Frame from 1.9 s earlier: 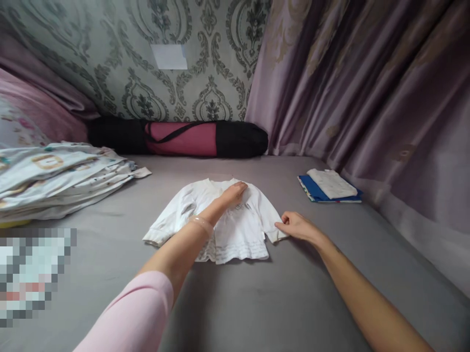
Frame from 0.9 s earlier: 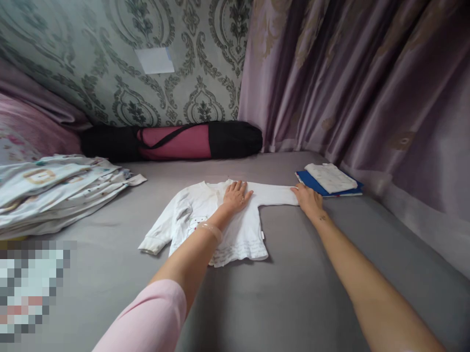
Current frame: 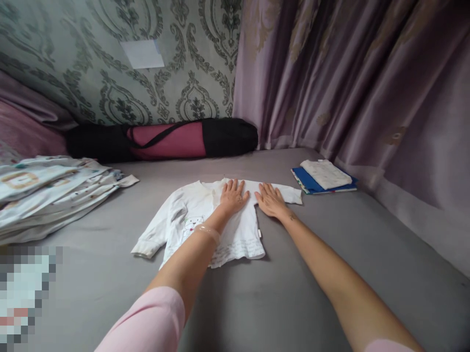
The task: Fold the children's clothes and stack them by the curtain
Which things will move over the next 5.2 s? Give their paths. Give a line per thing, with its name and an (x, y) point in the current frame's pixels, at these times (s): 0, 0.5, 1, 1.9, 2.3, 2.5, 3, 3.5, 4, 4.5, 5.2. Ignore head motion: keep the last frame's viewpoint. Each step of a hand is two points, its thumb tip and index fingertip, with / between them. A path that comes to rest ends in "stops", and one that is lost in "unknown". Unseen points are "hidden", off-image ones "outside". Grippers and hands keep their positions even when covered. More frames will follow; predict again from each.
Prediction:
left hand: (248, 192)/(243, 181) (245, 194)/(242, 183) (240, 262)/(241, 248) (225, 256)/(236, 251) (223, 270)/(240, 259) (237, 280)/(246, 262) (151, 231)/(154, 231) (155, 234)/(145, 237) (126, 203)/(119, 203) (125, 202)/(124, 205) (128, 194)/(130, 195)
right hand: (257, 193)/(261, 185) (279, 192)/(280, 183) (257, 259)/(259, 246) (269, 253)/(261, 243) (273, 250)/(270, 256) (240, 225)/(238, 217) (238, 259)/(232, 236) (206, 209)/(204, 214) (186, 192)/(183, 189) (188, 186)/(184, 185) (186, 180)/(187, 183)

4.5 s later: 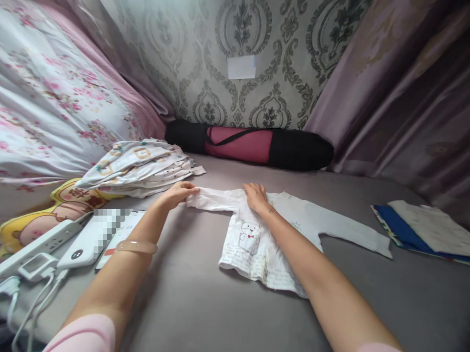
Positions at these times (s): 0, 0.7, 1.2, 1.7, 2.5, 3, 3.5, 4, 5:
left hand: (202, 191)/(197, 192) (199, 183)/(198, 184) (199, 184)/(192, 185) (195, 183)/(190, 184) (219, 198)/(218, 189) (237, 182)/(239, 184) (259, 186)/(256, 189) (258, 187)/(256, 186) (259, 198)/(257, 187)
right hand: (248, 191)/(242, 188) (246, 185)/(245, 187) (246, 185)/(242, 187) (229, 197)/(234, 187) (230, 196)/(234, 187) (259, 182)/(256, 178) (284, 193)/(281, 193) (286, 193)/(285, 192) (278, 201)/(283, 191)

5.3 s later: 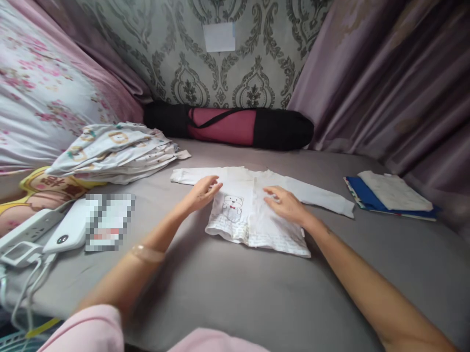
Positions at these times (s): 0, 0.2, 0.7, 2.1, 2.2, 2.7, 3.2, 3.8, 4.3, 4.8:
left hand: (222, 185)/(222, 179) (209, 214)/(205, 212) (239, 241)/(249, 235) (213, 230)/(212, 221) (214, 230)/(211, 223) (202, 228)/(208, 219) (211, 229)/(225, 224) (248, 243)/(247, 238) (239, 237)/(238, 238) (215, 223)/(206, 224)
right hand: (266, 198)/(262, 189) (260, 243)/(255, 230) (265, 225)/(267, 228) (291, 221)/(296, 236) (299, 227)/(311, 243) (294, 246)/(311, 253) (267, 238)/(268, 236) (260, 228)/(260, 232) (253, 228)/(257, 239) (223, 199)/(221, 188)

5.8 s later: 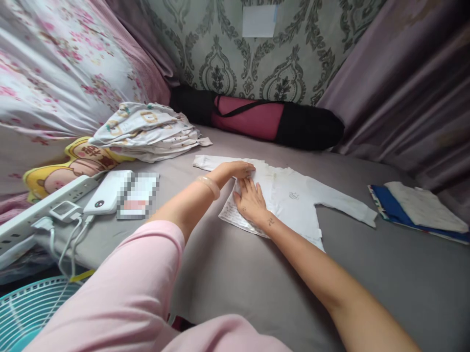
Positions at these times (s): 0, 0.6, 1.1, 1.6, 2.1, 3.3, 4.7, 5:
left hand: (250, 175)/(255, 171) (249, 176)/(255, 171) (255, 179)/(255, 170) (254, 179)/(254, 172) (301, 186)/(300, 183) (323, 191)/(314, 192) (244, 222)/(243, 203) (249, 209)/(247, 203)
right hand: (235, 192)/(241, 179) (214, 222)/(226, 202) (233, 212)/(232, 210) (229, 267)/(219, 251) (282, 203)/(281, 190) (292, 213)/(288, 197) (269, 246)/(261, 222) (298, 215)/(285, 206)

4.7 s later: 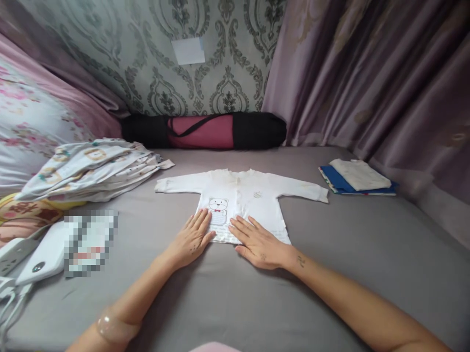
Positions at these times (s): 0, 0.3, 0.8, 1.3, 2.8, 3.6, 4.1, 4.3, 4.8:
left hand: (213, 234)/(212, 215) (214, 220)/(214, 214) (256, 189)/(261, 183) (272, 196)/(270, 178) (233, 170)/(232, 173) (237, 181)/(239, 173) (239, 184)/(237, 176) (238, 184)/(234, 175) (236, 184)/(233, 175)
right hand: (237, 251)/(228, 229) (257, 212)/(248, 207) (321, 189)/(320, 187) (323, 170)/(322, 171) unknown

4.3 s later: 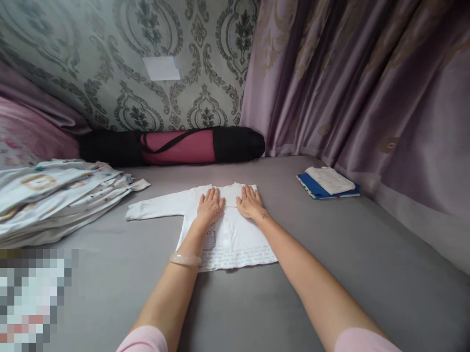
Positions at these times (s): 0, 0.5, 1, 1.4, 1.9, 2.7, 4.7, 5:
left hand: (223, 199)/(218, 189) (222, 199)/(217, 189) (220, 200)/(216, 190) (226, 197)/(221, 188) (226, 199)/(216, 190) (129, 211)/(121, 215) unknown
right hand: (239, 197)/(245, 187) (263, 186)/(258, 181) (257, 187)/(255, 188) (238, 195)/(240, 186) (236, 196)/(243, 187) (206, 201)/(207, 192) (183, 202)/(191, 190) (180, 205)/(191, 190)

